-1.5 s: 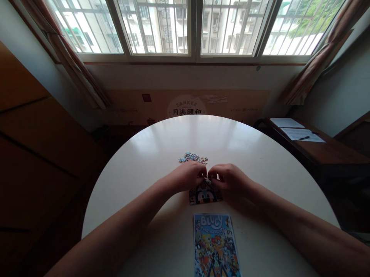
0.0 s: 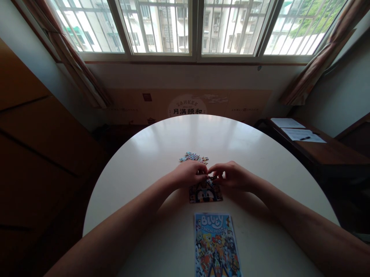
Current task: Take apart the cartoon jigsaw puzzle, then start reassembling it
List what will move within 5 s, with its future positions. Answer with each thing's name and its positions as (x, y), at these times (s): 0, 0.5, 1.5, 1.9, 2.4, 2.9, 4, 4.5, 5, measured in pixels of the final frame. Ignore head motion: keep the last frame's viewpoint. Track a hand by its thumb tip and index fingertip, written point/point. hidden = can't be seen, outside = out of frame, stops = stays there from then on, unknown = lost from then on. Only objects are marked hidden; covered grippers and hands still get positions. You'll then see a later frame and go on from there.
small jigsaw piece: hidden hidden (209, 164) (207, 164) (207, 163) (212, 162) (206, 174) (207, 170) (213, 166)
right hand: (216, 182)/(207, 176) (214, 181)/(209, 180) (215, 164)/(209, 157) (217, 164)/(210, 158) (211, 163)/(209, 163) (220, 162)/(215, 161) (210, 178)/(207, 179) (212, 173)/(207, 173) (221, 166)/(216, 168)

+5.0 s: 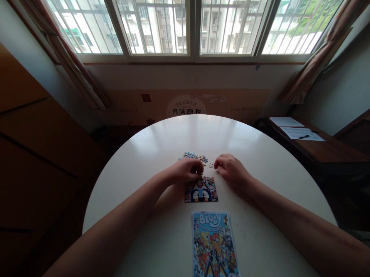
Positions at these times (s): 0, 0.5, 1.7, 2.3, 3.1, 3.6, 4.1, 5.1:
partly assembled cartoon jigsaw puzzle: (201, 190) (201, 190) (201, 190) (201, 190) (201, 190) (201, 189) (201, 187) (204, 183)
left hand: (198, 177)/(201, 175) (198, 177)/(201, 175) (198, 177)/(201, 175) (198, 175)/(202, 173) (195, 165)/(197, 161) (187, 158)/(190, 156) (183, 159)/(182, 160) (194, 176)/(193, 174)
right hand: (219, 166)/(214, 168) (215, 166)/(208, 162) (210, 168)/(204, 168) (215, 182)/(204, 184) (211, 185)/(198, 184) (210, 185)/(198, 183) (212, 183)/(201, 181) (216, 171)/(208, 170)

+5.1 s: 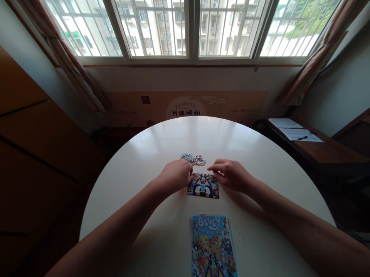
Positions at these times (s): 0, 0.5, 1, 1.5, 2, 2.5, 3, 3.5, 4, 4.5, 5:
small reddish jigsaw piece: hidden (192, 176) (193, 170) (187, 169) hidden hidden hidden hidden hidden hidden hidden
left hand: (193, 178)/(192, 176) (191, 180)/(190, 179) (193, 171)/(192, 174) (186, 165)/(184, 165) (197, 175)/(198, 173) (196, 177)/(197, 177) (197, 175)/(197, 177) (195, 177)/(197, 177) (194, 177)/(196, 178) (196, 175)/(197, 175) (197, 177)/(197, 178)
right hand: (215, 173)/(208, 172) (209, 182)/(198, 177) (205, 181)/(200, 175) (205, 181)/(200, 175) (206, 180)/(201, 176) (206, 180)/(203, 178) stops

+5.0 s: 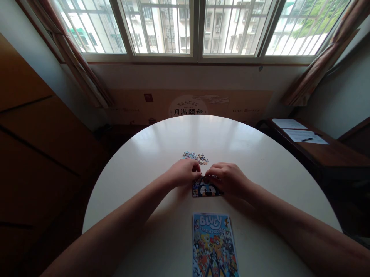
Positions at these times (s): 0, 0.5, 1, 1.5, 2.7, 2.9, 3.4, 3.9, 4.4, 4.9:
left hand: (199, 175)/(199, 176) (199, 175)/(199, 176) (199, 174)/(199, 175) (199, 185)/(205, 184) (199, 183)/(202, 184) (198, 183)/(201, 184) (200, 171)/(203, 169) (199, 170)/(200, 173) (192, 161)/(191, 163) (201, 174)/(203, 171)
right hand: (210, 177)/(208, 178) (209, 177)/(208, 179) (211, 176)/(208, 178) (212, 173)/(209, 175) (213, 172)/(209, 173) (213, 168)/(209, 169) (219, 170)/(209, 171) (212, 182)/(199, 184) (211, 182)/(198, 182) (220, 175)/(215, 175)

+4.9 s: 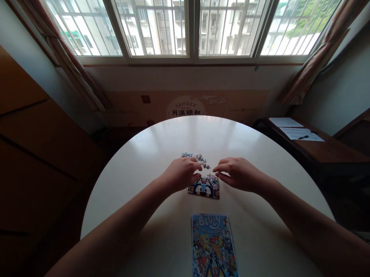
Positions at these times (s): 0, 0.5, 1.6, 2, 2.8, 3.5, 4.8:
left hand: (200, 175)/(201, 172) (198, 184)/(195, 182) (204, 176)/(207, 175) (204, 174)/(205, 173) (206, 174)/(209, 172) (205, 177)/(211, 174) (189, 158)/(194, 157)
right hand: (218, 175)/(213, 175) (213, 186)/(214, 179) (216, 176)/(213, 176) (217, 176)/(214, 176) (217, 177)/(214, 178) (216, 177)/(213, 178) (214, 178)/(213, 179)

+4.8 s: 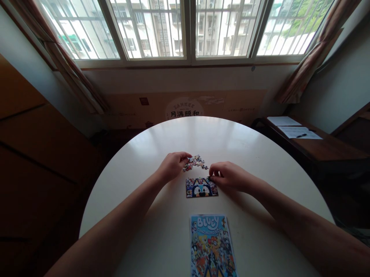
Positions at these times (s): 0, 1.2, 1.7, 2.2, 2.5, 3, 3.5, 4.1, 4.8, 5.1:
small dark jigsaw piece: (209, 178) (211, 176) (211, 175) (211, 171) (211, 168) (207, 166) (209, 162) (209, 165) (209, 164) (210, 167)
left hand: (187, 160)/(192, 158) (201, 182)/(210, 181) (200, 182)/(212, 181) (203, 176)/(205, 178) (206, 173)/(205, 172) (205, 169)/(205, 172) (200, 164)/(199, 167) (185, 159)/(183, 162) (183, 155)/(185, 153) (202, 169)/(206, 165)
right hand: (212, 179)/(212, 179) (215, 176)/(211, 178) (214, 174)/(211, 176) (213, 169)/(210, 170) (211, 166)/(210, 166) (209, 166)/(206, 166) (210, 164)/(208, 164) (213, 167)/(211, 167) (212, 166)/(211, 166) (211, 167)/(212, 164)

